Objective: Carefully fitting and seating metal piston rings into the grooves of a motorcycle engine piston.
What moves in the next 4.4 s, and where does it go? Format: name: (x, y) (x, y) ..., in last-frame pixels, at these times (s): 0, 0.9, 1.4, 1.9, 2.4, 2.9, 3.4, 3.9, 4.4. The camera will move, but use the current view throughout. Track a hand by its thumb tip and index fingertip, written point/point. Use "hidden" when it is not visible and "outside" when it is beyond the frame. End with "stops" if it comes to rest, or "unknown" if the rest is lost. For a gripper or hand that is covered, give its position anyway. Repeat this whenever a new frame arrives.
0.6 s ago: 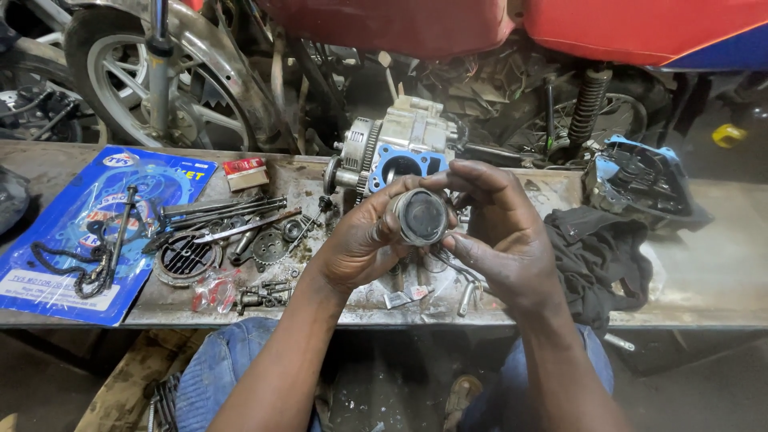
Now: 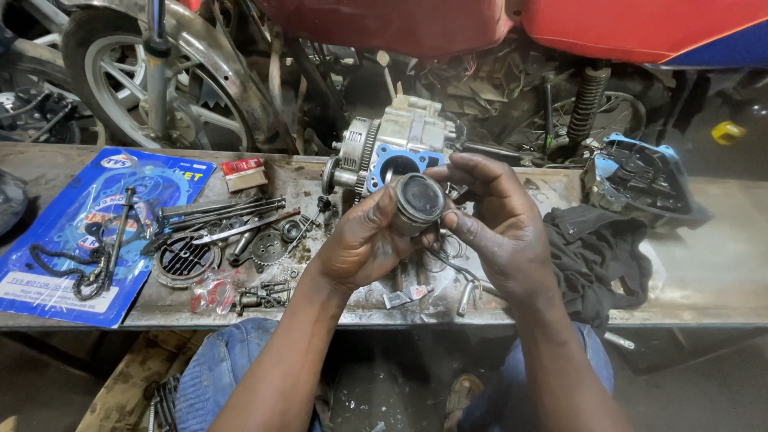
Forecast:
metal engine piston: (416, 202) (403, 191) (363, 171) (355, 165) (409, 206) (440, 206) (441, 190) (439, 188) (420, 177)
left hand: (393, 194)/(438, 179) (409, 184)/(418, 184) (405, 185)/(374, 155) (368, 167)/(364, 154) (380, 200)/(425, 193) (417, 179)/(441, 195) (421, 188)/(425, 189) (417, 181)/(414, 186) (409, 178)/(396, 175)
right hand: (445, 214)/(454, 161) (448, 199)/(457, 159) (489, 168)/(473, 155) (488, 166)/(476, 156) (423, 265)/(435, 155) (452, 189)/(435, 181) (485, 158)/(432, 181) (462, 175)/(439, 175) (483, 167)/(462, 164)

